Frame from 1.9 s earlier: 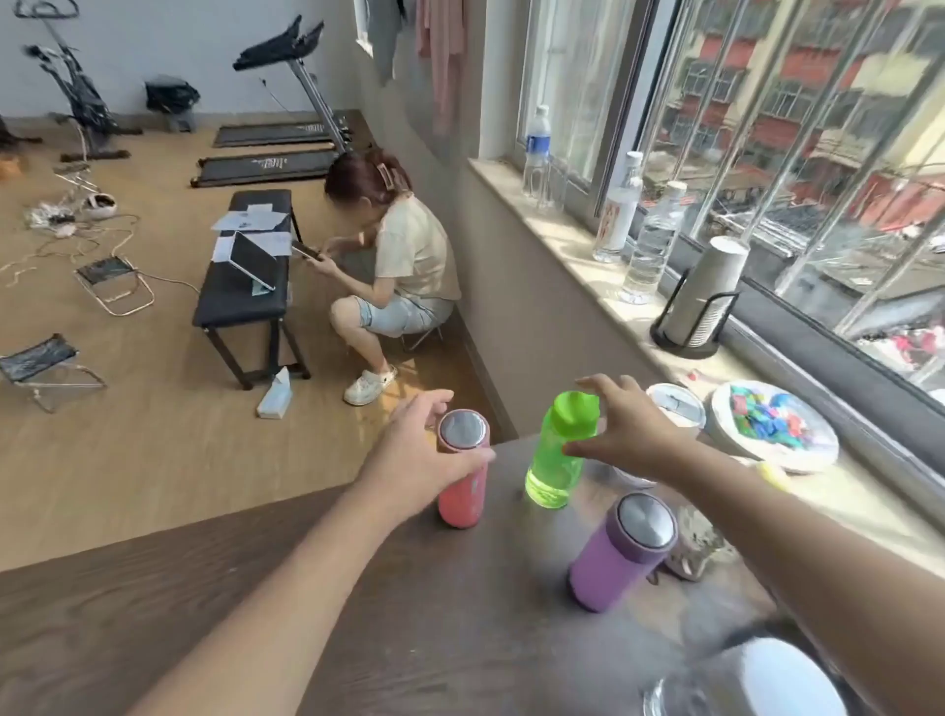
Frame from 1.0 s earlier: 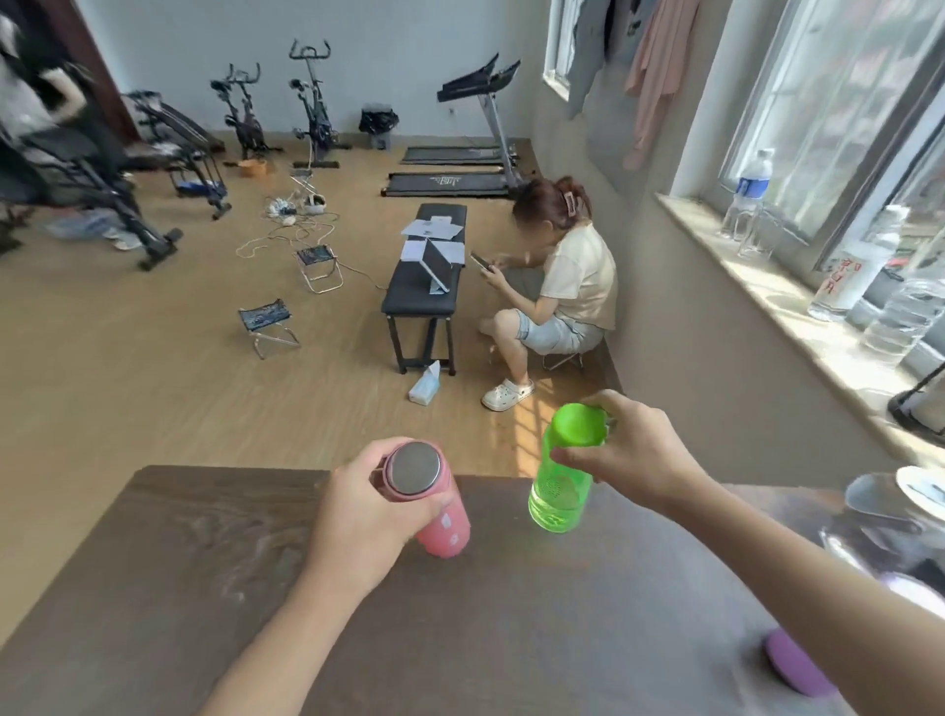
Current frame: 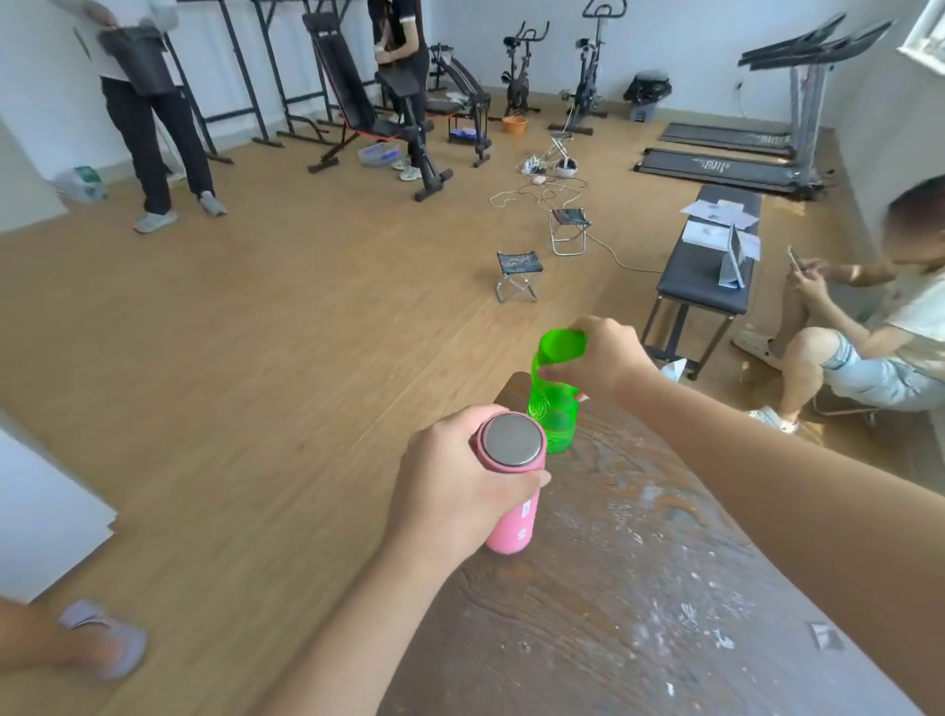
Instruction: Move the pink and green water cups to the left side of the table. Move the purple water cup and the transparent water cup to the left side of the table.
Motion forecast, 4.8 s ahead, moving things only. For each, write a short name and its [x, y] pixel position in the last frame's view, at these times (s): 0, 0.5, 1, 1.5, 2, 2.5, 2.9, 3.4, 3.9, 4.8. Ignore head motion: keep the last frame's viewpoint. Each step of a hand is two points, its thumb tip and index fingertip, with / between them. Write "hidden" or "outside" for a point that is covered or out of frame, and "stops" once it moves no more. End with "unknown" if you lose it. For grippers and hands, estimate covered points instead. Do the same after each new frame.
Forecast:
purple thermos with steel cap: outside outside outside outside outside outside [587, 623] outside outside outside
clear bottle with white cap and strap: outside outside outside outside outside outside [843, 624] [441, 578] [426, 590] [400, 611]
left hand: [546, 484]/[520, 428] [548, 474]/[521, 416] [941, 490]/[896, 382] unknown
right hand: [540, 371]/[566, 346] [538, 368]/[583, 335] outside unknown

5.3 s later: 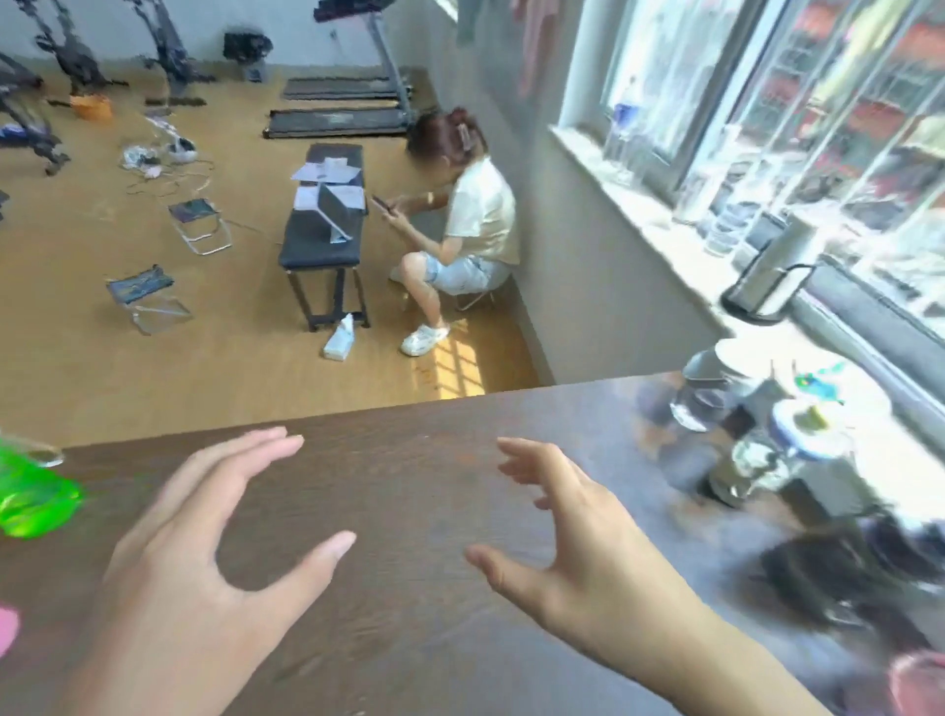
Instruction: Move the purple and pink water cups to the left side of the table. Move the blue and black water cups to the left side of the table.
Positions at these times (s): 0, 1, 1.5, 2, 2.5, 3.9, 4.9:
translucent purple bottle with lilac cap: hidden outside [570, 696] [247, 595] [25, 614] [84, 560] hidden
large pink jug with handle: hidden outside outside [439, 527] [105, 476] [129, 445] [129, 445]
left hand: [348, 553]/[319, 443] outside unknown
right hand: [469, 552]/[499, 436] outside outside/[922, 689] [407, 581]/[421, 495] [56, 488]/[98, 418] [108, 467]/[152, 362] [892, 507]/outside

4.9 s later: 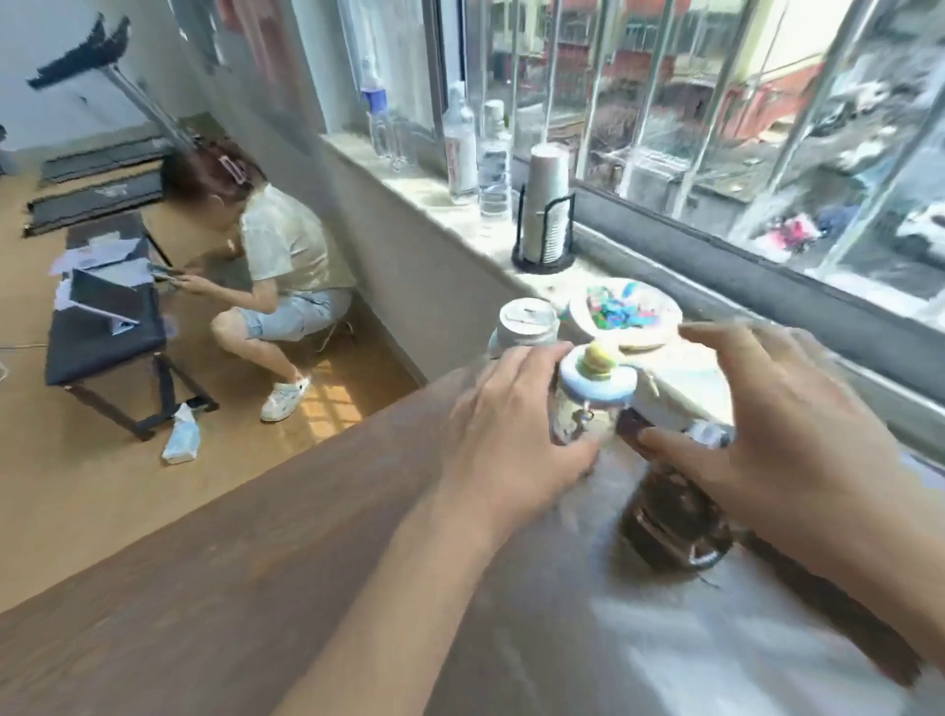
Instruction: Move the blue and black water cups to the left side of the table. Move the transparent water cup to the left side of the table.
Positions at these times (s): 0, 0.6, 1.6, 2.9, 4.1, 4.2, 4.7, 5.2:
blue-lidded bottle with yellow knob: [591, 399] [593, 408] outside hidden hidden hidden hidden hidden
black translucent jug: [682, 505] [698, 495] outside outside hidden hidden hidden hidden
clear cup with white and grey flip lid: [523, 331] [523, 331] [523, 331] [523, 331] [523, 331] [523, 331] [526, 347] [357, 387]
left hand: [604, 431]/[572, 339] [627, 409]/[601, 354] outside unknown
right hand: [645, 451]/[683, 355] [699, 503]/[733, 440] outside unknown

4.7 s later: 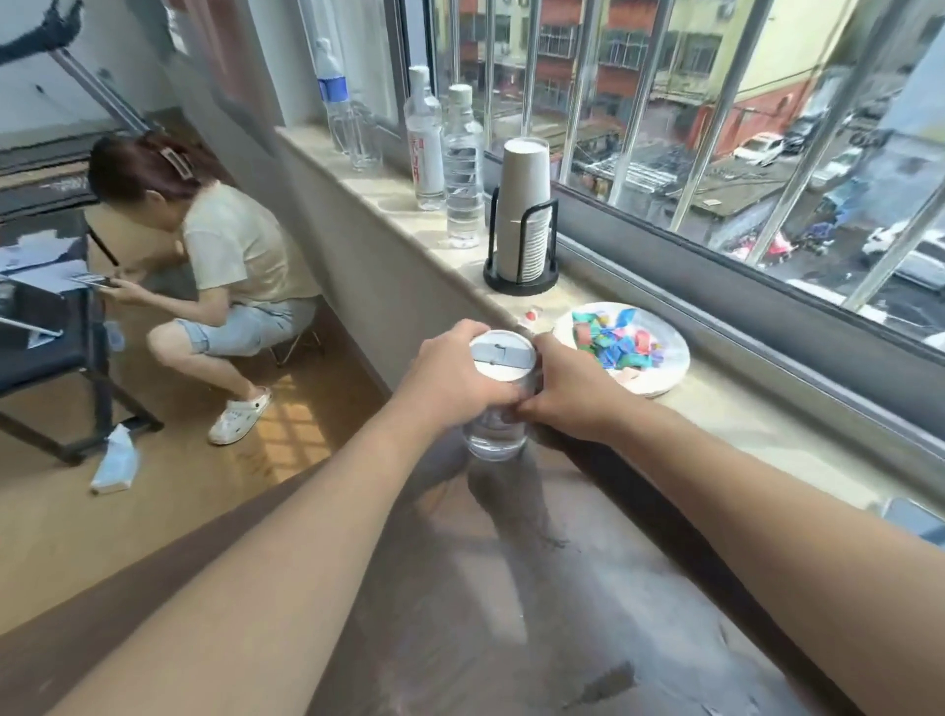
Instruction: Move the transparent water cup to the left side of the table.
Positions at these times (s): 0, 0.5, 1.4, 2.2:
clear cup with white and grey flip lid: [499, 394] [239, 468] outside outside
left hand: [532, 391]/[497, 342] [285, 466]/[256, 404] outside outside
right hand: [505, 416]/[519, 360] [236, 505]/[275, 413] outside outside

